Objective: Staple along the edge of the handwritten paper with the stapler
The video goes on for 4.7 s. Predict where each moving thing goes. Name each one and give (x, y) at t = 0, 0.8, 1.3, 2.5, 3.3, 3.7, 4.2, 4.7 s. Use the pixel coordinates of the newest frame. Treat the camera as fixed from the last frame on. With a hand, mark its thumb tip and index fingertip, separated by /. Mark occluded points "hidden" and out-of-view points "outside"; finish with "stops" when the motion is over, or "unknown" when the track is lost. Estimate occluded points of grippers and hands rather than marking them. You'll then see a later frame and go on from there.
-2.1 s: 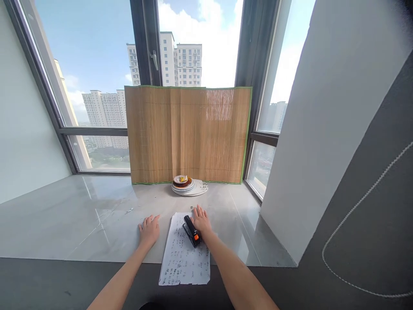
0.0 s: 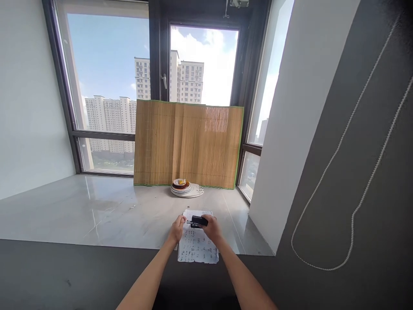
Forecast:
black stapler with orange end: (199, 222) (185, 221) (187, 221) (203, 228) stops
left hand: (185, 217)/(186, 221) (177, 214)/(180, 217) (182, 216)/(183, 218) (188, 222)/(188, 220) (187, 224)/(189, 227) (185, 211)/(189, 211) (176, 218)/(180, 219) (175, 223)/(180, 221)
right hand: (202, 226)/(199, 220) (185, 225)/(182, 223) (194, 223)/(189, 219) (191, 221)/(187, 224) (225, 220)/(221, 216) (223, 222)/(220, 221) stops

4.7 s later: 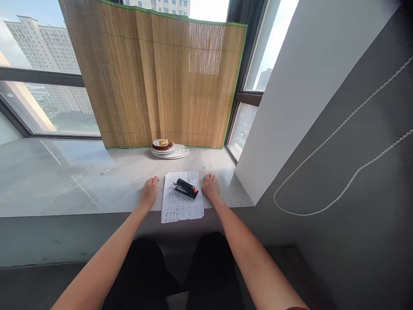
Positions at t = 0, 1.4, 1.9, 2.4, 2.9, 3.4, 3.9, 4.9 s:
black stapler with orange end: (186, 188) (186, 187) (186, 187) (186, 186) (187, 187) (187, 186) (210, 176) (207, 178)
left hand: (154, 186)/(161, 183) (178, 184)/(179, 184) (178, 185)/(177, 185) (177, 185)/(176, 185) (174, 184)/(175, 182) (178, 193)/(180, 177) (177, 190)/(180, 188) (198, 193)/(205, 185)
right hand: (207, 182)/(204, 180) (187, 194)/(186, 183) (188, 193)/(186, 185) (188, 193)/(187, 187) (190, 191)/(190, 188) (189, 190)/(190, 187) (212, 179)/(211, 172) (212, 184)/(206, 171)

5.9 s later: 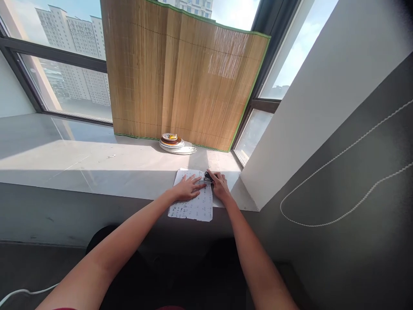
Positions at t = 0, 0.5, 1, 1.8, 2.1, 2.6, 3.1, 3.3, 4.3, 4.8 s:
black stapler with orange end: (209, 177) (210, 178) (209, 178) (209, 178) (209, 178) (209, 179) (214, 176) (214, 172) (195, 180) (189, 175)
right hand: (216, 182)/(208, 170) (217, 183)/(207, 172) (215, 183)/(206, 172) (216, 183)/(206, 172) (215, 183)/(206, 172) (214, 183)/(205, 172) (218, 180)/(216, 176) (216, 176)/(215, 172) (204, 176)/(200, 175) (192, 178)/(187, 172)

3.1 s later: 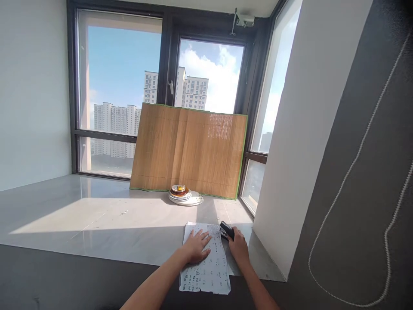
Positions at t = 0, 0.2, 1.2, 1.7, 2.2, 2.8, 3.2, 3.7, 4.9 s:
black stapler with orange end: (226, 231) (226, 226) (206, 237) (200, 231) (190, 231) (205, 233) (204, 230) (204, 230) (201, 234)
left hand: (211, 252)/(213, 238) (207, 245)/(210, 232) (187, 223)/(189, 227) (181, 219)/(185, 224) (182, 222)/(185, 225) (197, 232)/(197, 235) (198, 234)/(198, 240) (197, 232)/(198, 237) (198, 231)/(199, 236)
right hand: (231, 236)/(228, 231) (228, 231)/(226, 226) (215, 231)/(212, 230) (203, 235)/(198, 227) (190, 237)/(185, 234) (204, 236)/(206, 229) (199, 237)/(190, 234) (201, 236)/(196, 235) (197, 234)/(192, 226)

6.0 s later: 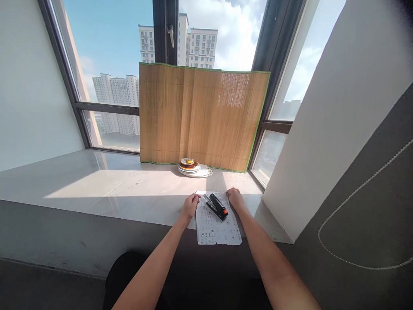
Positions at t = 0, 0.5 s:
left hand: (200, 195)/(201, 198) (189, 200)/(190, 204)
right hand: (229, 194)/(225, 194) (191, 210)/(187, 204)

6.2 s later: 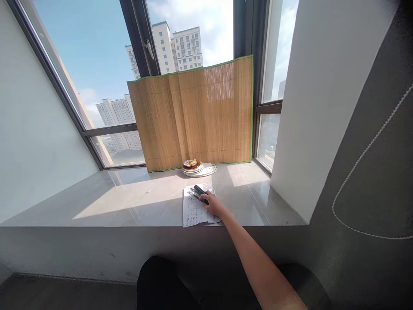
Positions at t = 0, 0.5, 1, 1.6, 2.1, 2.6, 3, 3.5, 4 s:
small strip of staples: hidden hidden (113, 238) (172, 200) (172, 200) (172, 200) (172, 200) (172, 200) (180, 195)
right hand: (204, 204)/(199, 202) (204, 204)/(199, 202) (204, 204)/(200, 202) (204, 203)/(200, 202) (204, 203)/(200, 202) (204, 203)/(200, 203) (204, 204)/(200, 203) (204, 204)/(200, 202) (208, 204)/(201, 189)

